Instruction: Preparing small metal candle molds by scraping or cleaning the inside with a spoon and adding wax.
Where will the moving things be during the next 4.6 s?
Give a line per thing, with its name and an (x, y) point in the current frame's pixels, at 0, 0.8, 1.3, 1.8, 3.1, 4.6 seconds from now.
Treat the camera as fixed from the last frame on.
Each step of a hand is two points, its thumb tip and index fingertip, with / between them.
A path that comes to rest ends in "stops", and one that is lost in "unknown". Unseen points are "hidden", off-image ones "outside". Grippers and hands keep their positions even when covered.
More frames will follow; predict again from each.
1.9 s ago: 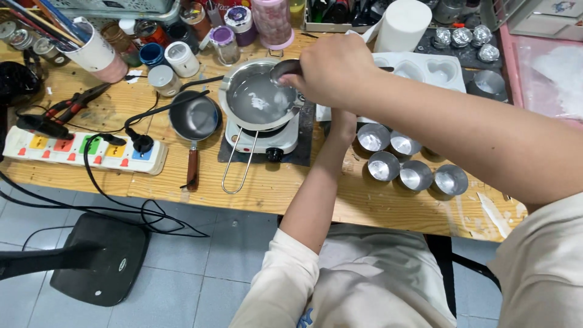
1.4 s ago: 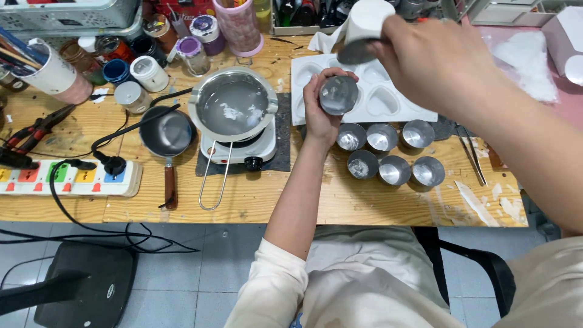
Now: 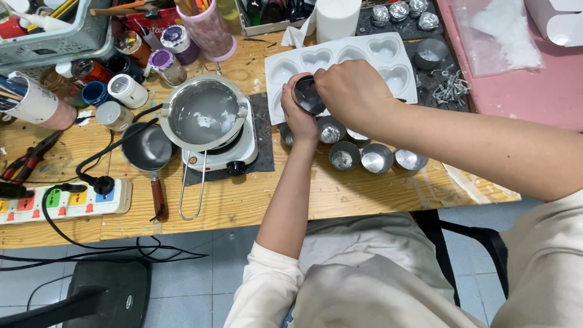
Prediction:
metal spoon: (312, 89) (315, 99) (331, 83) (328, 82) (323, 87) (335, 97)
small metal candle mold cup: (308, 95) (316, 104) (324, 91) (327, 90) (321, 94) (333, 106)
left hand: (282, 86)/(309, 77) (310, 82)/(323, 90) (304, 72)/(329, 77) (306, 79)/(322, 66) (295, 89)/(316, 79) (322, 89)/(338, 112)
right hand: (336, 91)/(337, 87) (339, 98)/(345, 98) (366, 84)/(368, 80) (359, 83)/(360, 76) (347, 92)/(344, 89) (364, 98)/(360, 93)

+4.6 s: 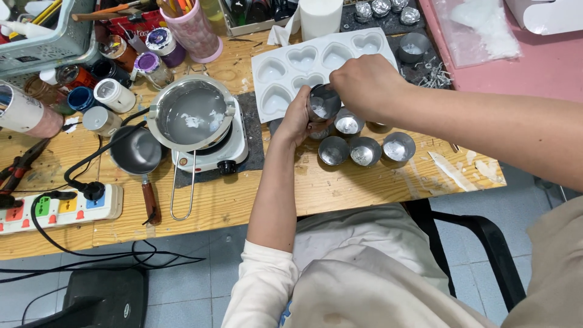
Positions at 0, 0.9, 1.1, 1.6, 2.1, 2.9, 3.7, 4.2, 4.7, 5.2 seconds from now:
metal spoon: (324, 93) (309, 88) (312, 88) (318, 82) (311, 90) (311, 92) (325, 91) (221, 76) (217, 65) (346, 59)
small metal candle mold cup: (322, 102) (312, 95) (314, 97) (313, 97) (308, 100) (308, 101) (313, 95) (313, 92) stops
left hand: (311, 86)/(328, 107) (292, 81)/(315, 84) (297, 81)/(315, 83) (291, 82)/(314, 77) (287, 87)/(311, 88) (293, 83)/(315, 88) (290, 81)/(313, 79) (291, 74)/(305, 81) (287, 74)/(307, 77) (291, 74)/(311, 66)
right hand: (353, 92)/(348, 88) (340, 89)/(339, 83) (341, 88)/(342, 85) (344, 84)/(347, 80) (335, 94)/(334, 93) (333, 98)/(337, 97) (328, 93)/(349, 112) (219, 82)/(254, 73) (214, 91)/(257, 61) (333, 81)/(343, 69)

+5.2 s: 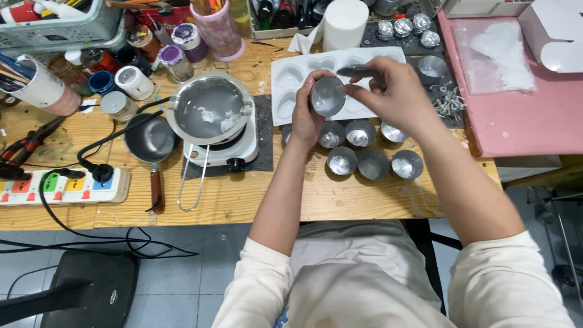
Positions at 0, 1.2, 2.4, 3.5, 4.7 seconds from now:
metal spoon: (363, 72) (420, 128) (419, 136) (448, 55) (411, 81)
small metal candle mold cup: (327, 96) (322, 164) (336, 154) (352, 144) (352, 144)
small metal candle mold cup: (431, 69) (431, 69) (431, 69) (452, 57) (359, 92)
left hand: (308, 81)/(328, 75) (318, 179)/(302, 161) (338, 167)/(335, 155) (368, 87)/(369, 79) (341, 79)/(362, 76)
right hand: (348, 90)/(359, 81) (413, 153)/(444, 151) (419, 144)/(431, 144) (435, 70)/(465, 52) (403, 91)/(416, 82)

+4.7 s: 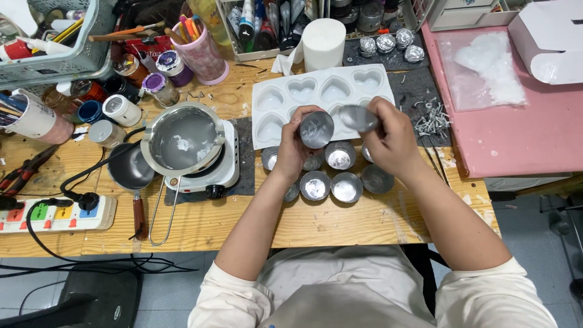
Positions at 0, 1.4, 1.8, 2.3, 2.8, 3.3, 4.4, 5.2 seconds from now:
metal spoon: (363, 119) (308, 125) (310, 119) (309, 121) (316, 113) (312, 111) (311, 104) (300, 124)
small metal candle mold cup: (316, 129) (302, 130) (304, 124) (302, 128) (308, 122) (297, 120) (300, 116) (300, 130)
left hand: (296, 117)/(317, 114) (282, 112)/(302, 120) (281, 111)/(303, 111) (278, 118)/(300, 115) (287, 110)/(307, 109) (301, 138)/(290, 101) (291, 130)/(298, 94) (280, 109)/(312, 119)
right hand: (356, 129)/(368, 120) (332, 121)/(327, 117) (336, 120)/(335, 113) (331, 123)/(329, 118) (334, 114)/(336, 113) (320, 112)/(330, 113) (335, 108)/(334, 103) (329, 129)/(331, 126)

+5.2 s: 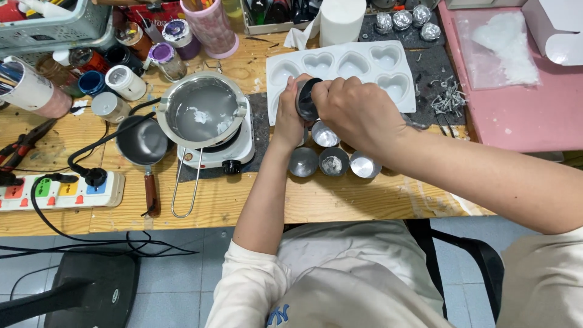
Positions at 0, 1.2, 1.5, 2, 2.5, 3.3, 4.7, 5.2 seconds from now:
metal spoon: (310, 94) (328, 103) (330, 100) (280, 71) (228, 81) (313, 83) (330, 93) (318, 85)
small metal candle mold cup: (309, 99) (322, 102) (320, 98) (308, 93) (309, 92) (311, 90) (314, 100) (312, 91)
left hand: (287, 78)/(320, 91) (304, 85)/(327, 93) (300, 83)/(327, 87) (285, 83)/(305, 98) (308, 81)/(315, 92) (288, 75)/(314, 85) (292, 95)/(320, 82) (290, 91)/(309, 69)
right hand: (340, 100)/(342, 96) (323, 101)/(335, 119) (321, 97)/(334, 119) (278, 71)/(299, 95) (225, 99)/(253, 77) (346, 86)/(344, 73) (358, 96)/(359, 90) (348, 87)/(351, 81)

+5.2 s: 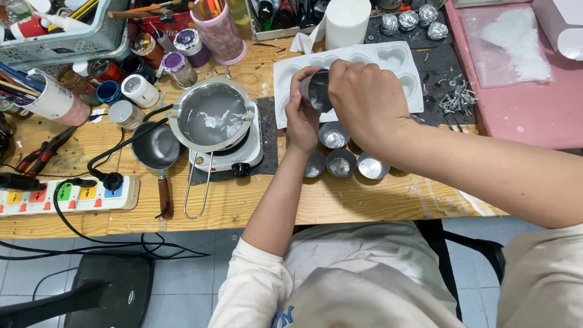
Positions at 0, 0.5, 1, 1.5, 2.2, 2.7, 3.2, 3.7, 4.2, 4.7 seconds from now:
metal spoon: (322, 85) (316, 90) (326, 89) (331, 82) (332, 90) (335, 89) (330, 87) (335, 83) (331, 90) (331, 117)
left hand: (294, 92)/(312, 69) (284, 87)/(308, 81) (289, 87)/(310, 81) (296, 81)/(319, 70) (299, 82)/(322, 82) (301, 79)/(324, 82) (301, 79)/(327, 83) (297, 79)/(324, 82) (296, 80)/(324, 84) (307, 81)/(334, 89)
right hand: (351, 86)/(354, 80) (342, 92)/(343, 92) (331, 84)/(344, 92) (340, 79)/(353, 88) (359, 94)/(355, 92) (357, 94)/(356, 89) (348, 85)/(350, 80) (361, 84)/(362, 82) (342, 96)/(361, 93) (341, 116)/(331, 102)

